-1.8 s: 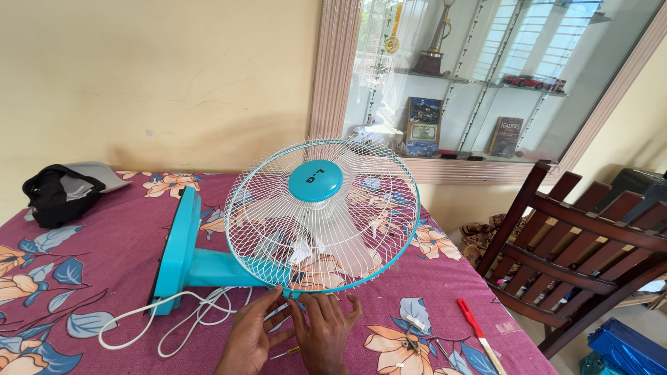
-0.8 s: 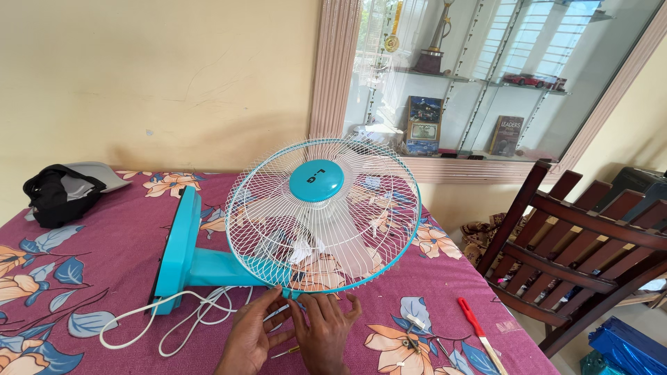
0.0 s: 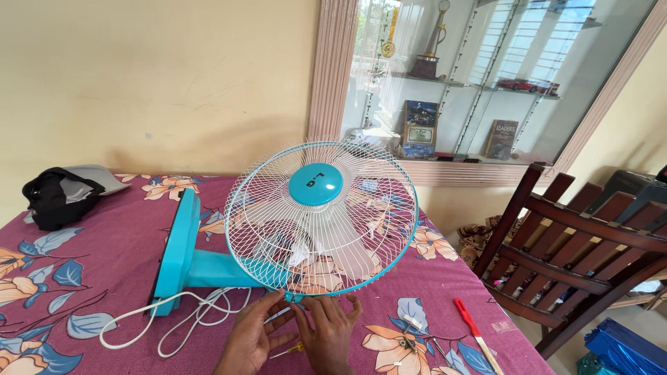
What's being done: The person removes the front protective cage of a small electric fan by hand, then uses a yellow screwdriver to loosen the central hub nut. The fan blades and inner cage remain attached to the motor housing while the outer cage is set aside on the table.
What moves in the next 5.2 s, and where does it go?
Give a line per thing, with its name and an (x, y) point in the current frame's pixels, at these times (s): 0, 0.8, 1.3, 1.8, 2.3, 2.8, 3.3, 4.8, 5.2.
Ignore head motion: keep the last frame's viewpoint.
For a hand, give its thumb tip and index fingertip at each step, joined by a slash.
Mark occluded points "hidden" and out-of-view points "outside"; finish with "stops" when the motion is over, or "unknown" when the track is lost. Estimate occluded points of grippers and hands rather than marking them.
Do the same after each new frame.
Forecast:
teal plastic cage rim band: (324, 295) (339, 295) stops
left hand: (279, 292)/(282, 299) (299, 296)/(302, 307) (296, 295)/(303, 304) (297, 294)/(304, 303) (297, 293)/(302, 306) (296, 293)/(303, 305) (296, 294)/(302, 307) (302, 299)/(309, 301) (299, 299)/(304, 306)
right hand: (295, 307)/(302, 303) (325, 312)/(325, 303) (324, 312)/(323, 303) (325, 312)/(324, 305) (325, 312)/(325, 304) (326, 311)/(325, 304) (325, 310)/(324, 304) (315, 311)/(326, 297) (314, 304)/(324, 299)

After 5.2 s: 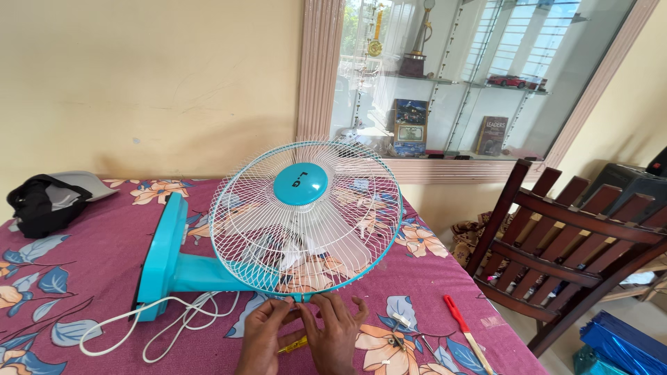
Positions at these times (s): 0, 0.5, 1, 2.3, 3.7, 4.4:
left hand: (287, 301)/(293, 308) (294, 313)/(294, 302) (269, 308)/(287, 309) (258, 297)/(285, 299) (289, 301)/(295, 305) (275, 301)/(292, 306)

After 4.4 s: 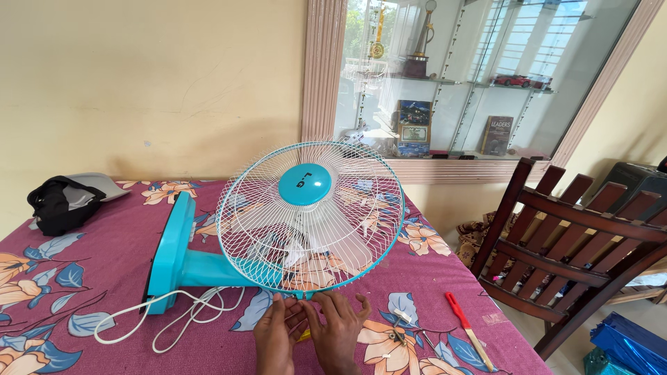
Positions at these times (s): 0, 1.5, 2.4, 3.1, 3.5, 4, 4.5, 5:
left hand: (278, 297)/(294, 302) (268, 305)/(269, 301) (295, 300)/(299, 295) (296, 303)/(302, 299) (298, 304)/(303, 300) (301, 306)/(304, 299) stops
right hand: (306, 302)/(313, 299) (303, 302)/(313, 299) (311, 305)/(311, 299) (306, 307)/(305, 298) (306, 306)/(308, 298) (352, 309)/(356, 304) (382, 334)/(384, 327) (397, 328)/(398, 321)

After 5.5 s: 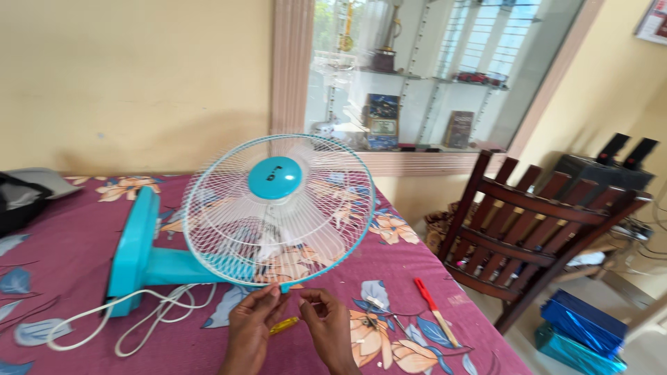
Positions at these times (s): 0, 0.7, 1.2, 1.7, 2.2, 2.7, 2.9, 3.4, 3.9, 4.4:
teal plastic cage rim band: (310, 278) (306, 280) (305, 279) (309, 278) (317, 276) stops
left hand: (272, 295)/(275, 287) (272, 297)/(277, 293) (261, 296)/(259, 292) (258, 293)/(258, 294) (258, 294)/(259, 297) (263, 294)/(258, 298) (269, 297)/(271, 289) (286, 298)/(287, 288) stops
right hand: (302, 303)/(300, 296) (287, 297)/(289, 293) (288, 297)/(289, 292) (289, 295)/(294, 291) (281, 299)/(303, 292) (288, 294)/(304, 290) (292, 292)/(307, 286) (311, 290)/(308, 286) (305, 292)/(306, 286) (303, 290)/(305, 287)

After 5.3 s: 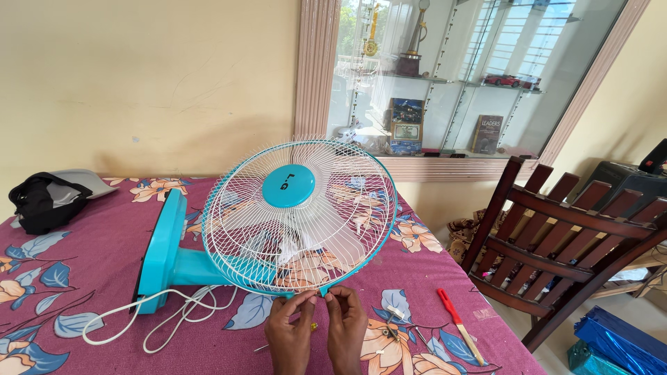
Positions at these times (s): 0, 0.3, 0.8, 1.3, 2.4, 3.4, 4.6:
teal plastic cage rim band: (342, 279) (343, 283) (346, 285) (346, 285) (346, 285) (346, 285) (348, 301)
small metal screw: hidden (320, 295) (320, 300) (334, 299) (390, 327) hidden hidden
left hand: (313, 300)/(313, 291) (313, 298)/(312, 290) (316, 298)/(313, 295) (309, 297)/(306, 289) (305, 295)/(303, 287) (302, 300)/(298, 298) (184, 249)/(201, 278)
right hand: (328, 295)/(329, 293) (328, 295)/(323, 296) (323, 299)/(321, 298) (340, 294)/(336, 296) (390, 331)/(390, 326) (350, 302)/(338, 305) (339, 301)/(335, 305)

